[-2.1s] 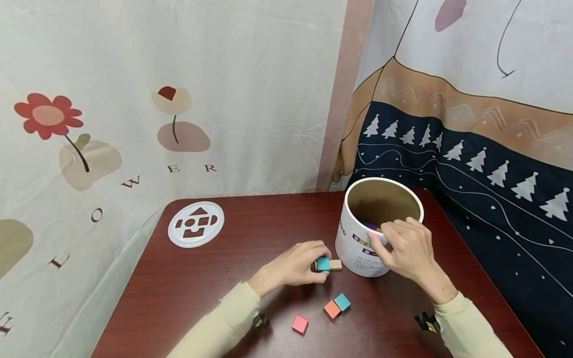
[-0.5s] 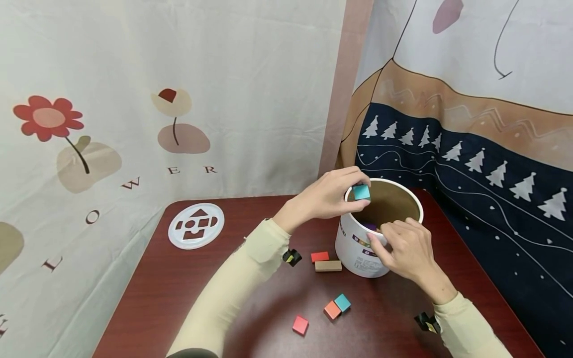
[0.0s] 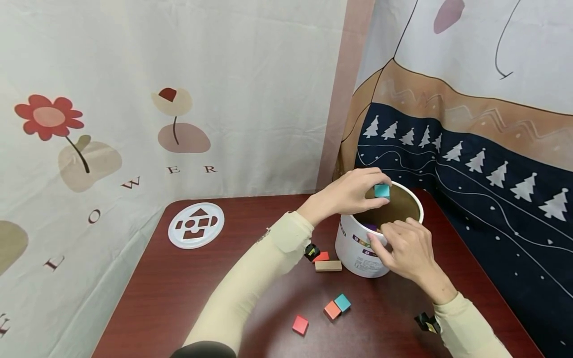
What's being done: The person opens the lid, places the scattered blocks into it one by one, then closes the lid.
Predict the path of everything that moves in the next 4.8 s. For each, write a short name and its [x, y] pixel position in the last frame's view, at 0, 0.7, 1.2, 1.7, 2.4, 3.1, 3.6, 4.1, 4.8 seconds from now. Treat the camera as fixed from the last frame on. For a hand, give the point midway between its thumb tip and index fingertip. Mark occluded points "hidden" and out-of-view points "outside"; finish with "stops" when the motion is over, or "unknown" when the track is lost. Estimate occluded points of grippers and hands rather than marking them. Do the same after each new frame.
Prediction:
pinkish-red cube block: [300, 325] [300, 325] [300, 325] [300, 325] [300, 325] [300, 325] [300, 330] [297, 329] [298, 287]
left hand: [382, 195] [391, 193] [391, 192] [350, 199] [304, 261] [298, 325] [295, 337] [294, 334] [294, 290]

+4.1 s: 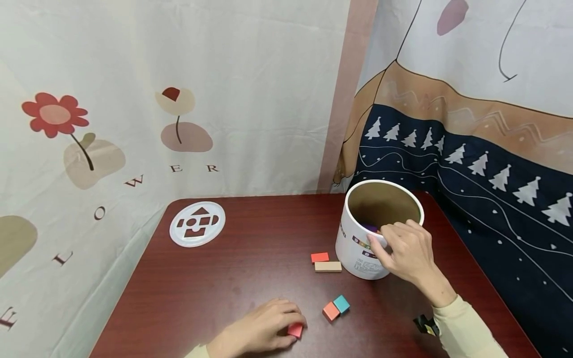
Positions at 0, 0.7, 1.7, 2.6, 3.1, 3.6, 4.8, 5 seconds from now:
pinkish-red cube block: [295, 329] [296, 287] [342, 225] [396, 207] [397, 208] hidden hidden hidden
left hand: [292, 334] [292, 290] [340, 228] [393, 210] [396, 211] [398, 204] [314, 221] [313, 233]

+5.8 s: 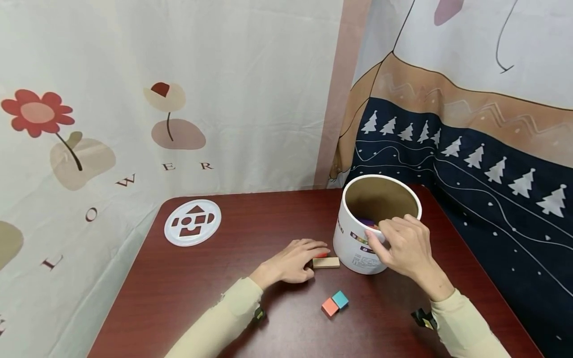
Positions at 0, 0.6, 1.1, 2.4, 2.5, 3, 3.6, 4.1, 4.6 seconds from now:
red rounded block: [320, 256] [310, 259] [305, 261] [321, 192] [329, 190] [359, 184] [381, 193] [383, 194] hidden
left hand: [311, 260] [307, 261] [301, 263] [322, 193] [328, 191] [359, 185] [382, 196] [385, 196] [391, 192]

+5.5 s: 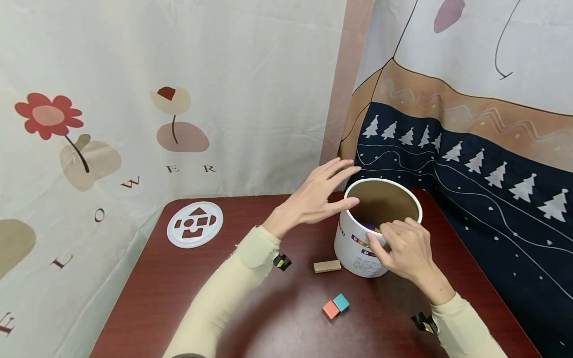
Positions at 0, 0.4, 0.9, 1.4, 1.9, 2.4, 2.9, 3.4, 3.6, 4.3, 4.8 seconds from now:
flat natural wood block: [327, 266] [327, 266] [327, 266] [327, 266] [329, 266] [329, 266] [330, 267] [327, 265] [325, 261] [313, 236] [314, 209]
left hand: [350, 186] [317, 199] [314, 229] [325, 258] [326, 268] [325, 269] [323, 269] [321, 267] [318, 263] [307, 236] [307, 209]

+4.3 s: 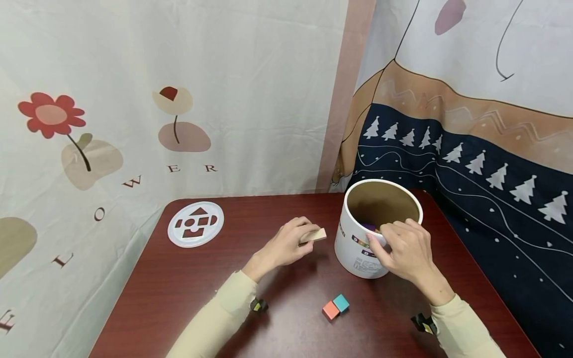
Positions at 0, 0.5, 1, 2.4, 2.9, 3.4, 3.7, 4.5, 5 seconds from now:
flat natural wood block: [313, 236] [314, 209] [338, 193] hidden hidden hidden hidden hidden hidden
left hand: [308, 237] [308, 209] [333, 194] [383, 194] [382, 192] [354, 192] [334, 205] [329, 284] [330, 304]

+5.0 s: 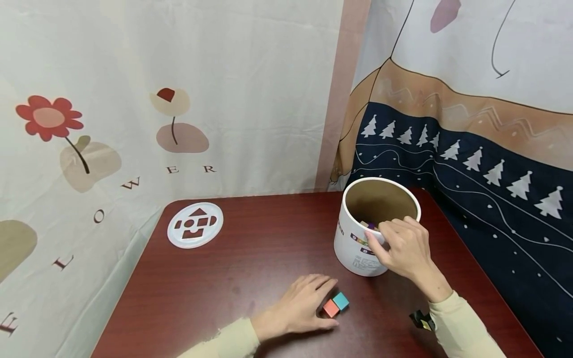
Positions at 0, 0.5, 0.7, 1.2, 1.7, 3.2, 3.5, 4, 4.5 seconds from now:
orange cube block: [330, 308] [327, 303] [324, 303] [320, 291] [314, 255] [373, 190] [382, 192] [369, 222] [369, 222]
left hand: [330, 302] [322, 305] [319, 306] [315, 295] [308, 259] [370, 192] [379, 194] [388, 189] [386, 187]

